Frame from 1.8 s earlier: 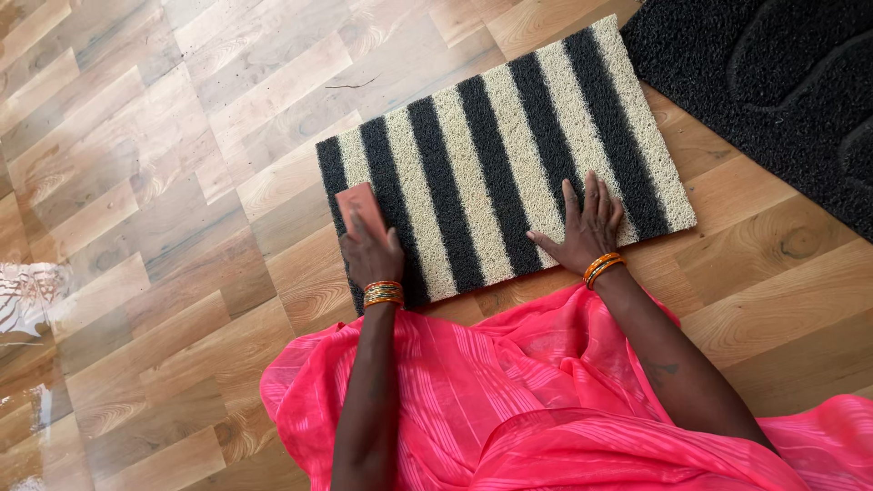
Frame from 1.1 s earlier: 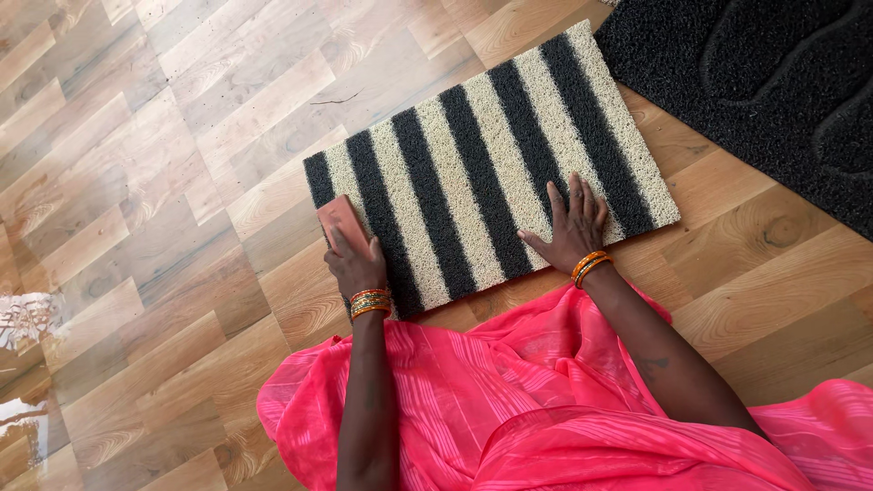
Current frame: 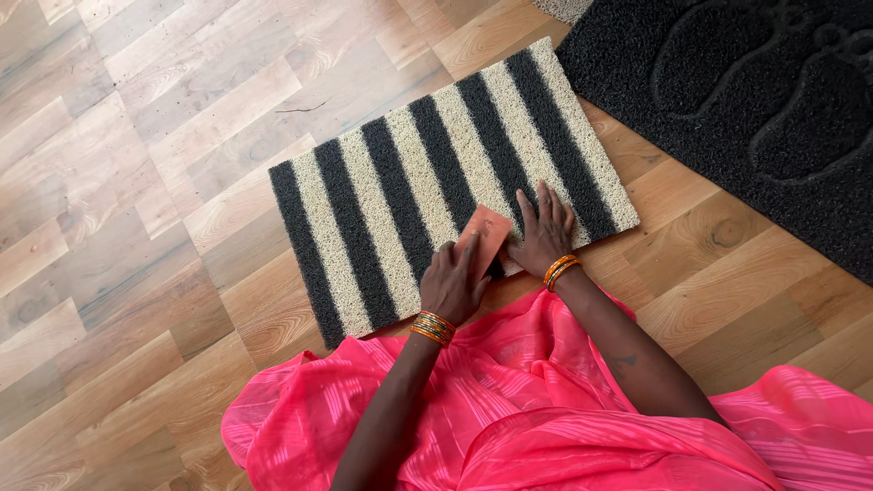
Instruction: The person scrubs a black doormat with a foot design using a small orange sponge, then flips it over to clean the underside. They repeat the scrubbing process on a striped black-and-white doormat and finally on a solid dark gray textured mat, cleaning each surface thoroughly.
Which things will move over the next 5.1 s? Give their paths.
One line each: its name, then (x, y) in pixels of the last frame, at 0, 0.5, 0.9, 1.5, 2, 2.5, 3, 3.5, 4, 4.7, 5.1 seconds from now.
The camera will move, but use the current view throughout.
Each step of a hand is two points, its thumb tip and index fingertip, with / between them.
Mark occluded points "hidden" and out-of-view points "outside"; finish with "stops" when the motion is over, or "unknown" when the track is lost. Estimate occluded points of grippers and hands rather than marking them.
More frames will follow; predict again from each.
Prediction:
orange scrub brush: (482, 239) (352, 232) (424, 222) (478, 239) (331, 241) (356, 223) (485, 241) (330, 239) (374, 212) (455, 229) (411, 220)
left hand: (483, 277)/(465, 229) (384, 253)/(341, 233) (439, 257)/(414, 217) (486, 277)/(462, 231) (367, 256)/(321, 242) (386, 246)/(346, 222) (496, 283)/(475, 237) (364, 255)/(319, 242) (402, 237)/(367, 211) (470, 267)/(446, 224) (446, 245)/(393, 222)
right hand: (503, 244)/(521, 189) (500, 238)/(525, 188) (498, 235)/(522, 187) (500, 233)/(521, 186) (497, 235)/(520, 188) (499, 235)/(523, 186) (509, 235)/(520, 185) (500, 230)/(519, 186) (504, 228)/(523, 185) (502, 225)/(525, 196) (490, 225)/(520, 214)

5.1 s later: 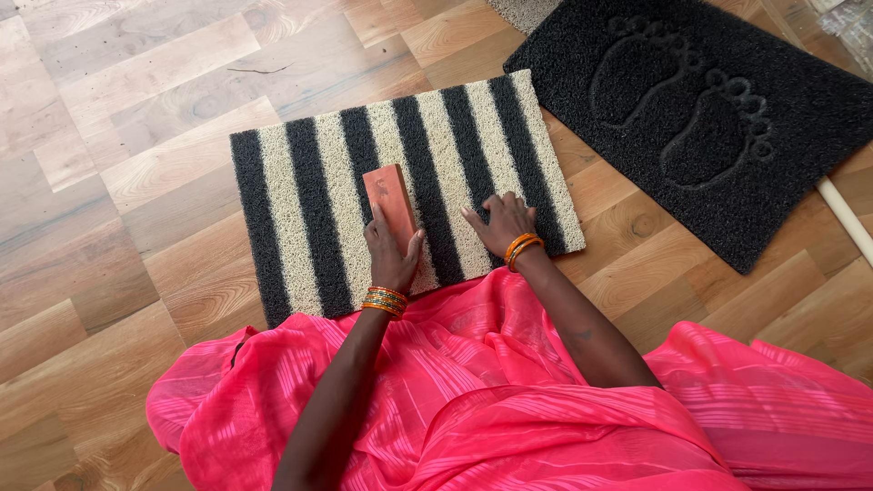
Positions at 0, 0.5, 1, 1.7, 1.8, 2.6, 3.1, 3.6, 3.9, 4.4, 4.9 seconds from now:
orange scrub brush: (390, 200) (405, 195) (560, 178) (552, 166) (543, 172) (532, 170) (538, 161) (434, 207) (563, 141) (406, 144) (408, 117)
left hand: (423, 229)/(370, 201) (369, 235)/(365, 218) (381, 235)/(372, 212) (388, 236)/(374, 212) stops
right hand: (463, 214)/(488, 209) (403, 232)/(405, 181) (535, 201)/(568, 158) (532, 191)/(555, 144) (524, 201)/(550, 156) (511, 196)/(536, 150) (519, 189)/(544, 146) (439, 241)/(435, 193) (535, 167)/(572, 134) (415, 180)/(414, 137) (402, 153)/(408, 110)

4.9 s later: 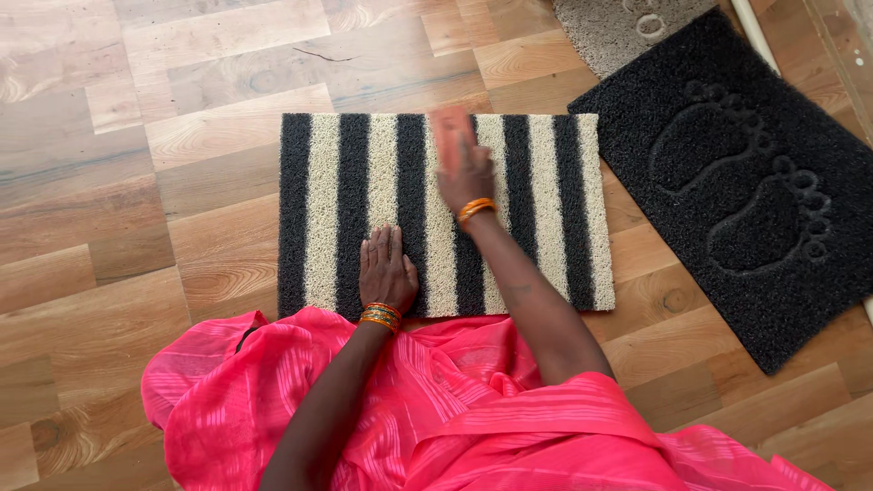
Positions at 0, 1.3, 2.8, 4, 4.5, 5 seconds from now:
orange scrub brush: (453, 139) (480, 256) (467, 261) (584, 152) (613, 207) (618, 273)
left hand: (405, 258)/(394, 226) (374, 253)/(346, 230) (355, 250)/(319, 235) (416, 268)/(393, 238) (411, 266)/(388, 236) (447, 300)/(407, 246)
right hand: (438, 173)/(455, 132) (486, 296)/(486, 247) (474, 301)/(469, 251) (570, 191)/(596, 148) (597, 243)/(625, 199) (602, 306)/(635, 265)

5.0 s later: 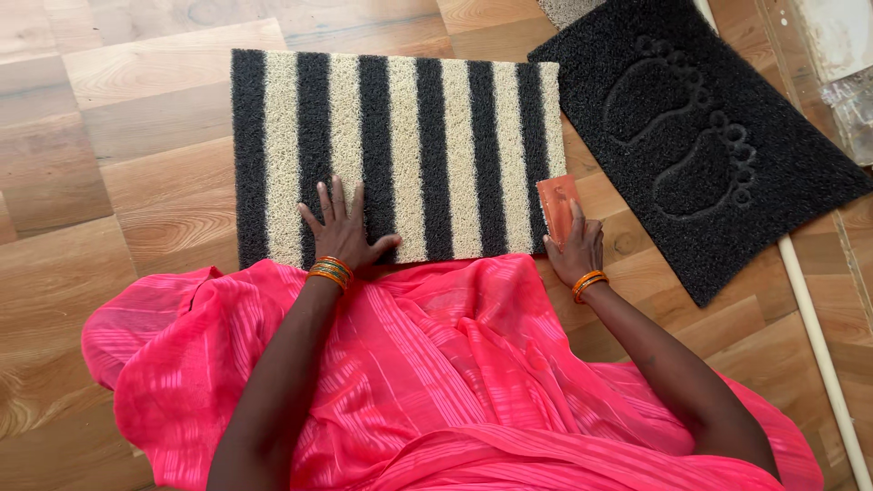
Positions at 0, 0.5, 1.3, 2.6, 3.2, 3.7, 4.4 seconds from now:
orange scrub brush: (561, 209) (393, 195) (457, 237) (377, 227) (313, 170) (208, 164) (224, 159)
left hand: (400, 239)/(356, 185) (388, 245)/(356, 188) (465, 261)/(461, 216) (385, 262)/(374, 218) (333, 207)/(306, 161) (255, 177)/(197, 147) (268, 174)/(212, 143)
right hand: (545, 241)/(576, 200) (393, 240)/(410, 184) (517, 206)/(530, 181) stops

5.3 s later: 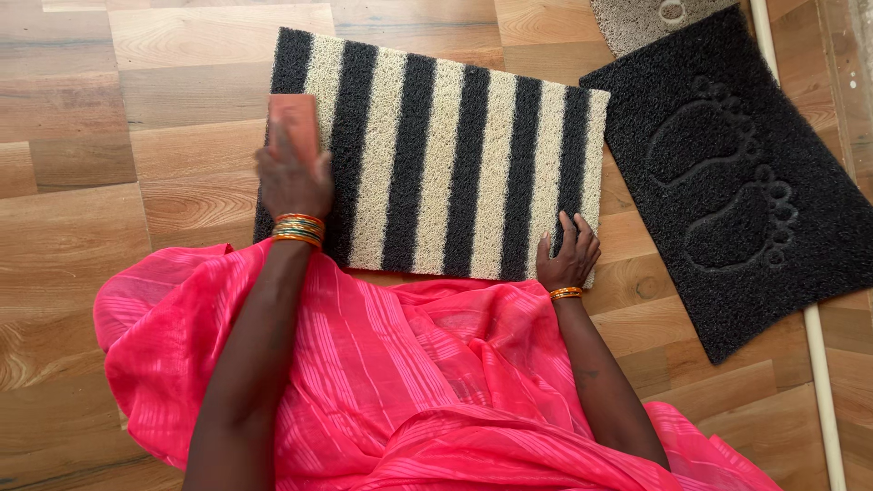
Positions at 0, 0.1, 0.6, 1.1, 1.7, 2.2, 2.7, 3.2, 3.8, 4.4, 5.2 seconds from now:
orange scrub brush: (293, 132) (375, 151) (316, 132) (392, 175) (447, 148) (530, 150) (429, 73) (565, 176) (268, 124) (565, 111) (430, 203)
left hand: (328, 156)/(274, 116) (389, 188)/(367, 142) (347, 161)/(303, 116) (400, 202)/(361, 158) (348, 190)/(327, 162) (370, 199)/(351, 163) (368, 200)/(349, 165) (367, 205)/(348, 171) (389, 224)/(368, 184) (386, 209)/(365, 171) (397, 221)/(379, 177)
right hand: (547, 235)/(563, 214) (546, 235)/(562, 214) (547, 238)/(564, 217) (468, 207)/(492, 187) (426, 170)/(446, 129) (510, 151)/(550, 139) (416, 105)/(433, 57) (531, 187)/(580, 163) (286, 163)/(259, 113) (534, 126)/(574, 95) (422, 241)/(435, 191)

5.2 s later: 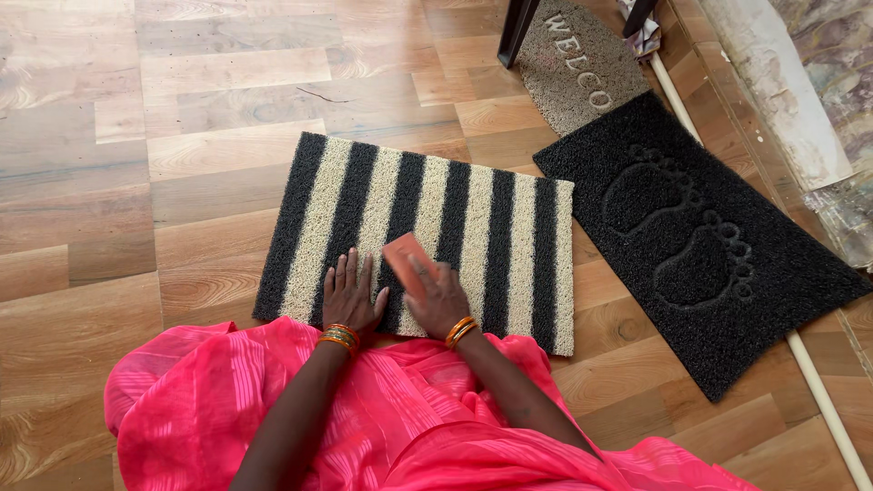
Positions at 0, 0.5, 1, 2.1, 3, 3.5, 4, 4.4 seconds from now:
orange scrub brush: (412, 266) (512, 243) (417, 239) (508, 231) (558, 209) (427, 276) (558, 265) (409, 280)
left hand: (385, 288)/(367, 253) (402, 299)/(380, 259) (402, 308)/(368, 272) (370, 276)/(351, 248) stops
right hand: (409, 301)/(414, 255) (486, 262)/(519, 232) (412, 274)/(420, 229) (501, 258)/(524, 231) (543, 237)/(572, 207) (439, 317)/(445, 270) (532, 291)/(569, 267) (423, 321)/(420, 278)

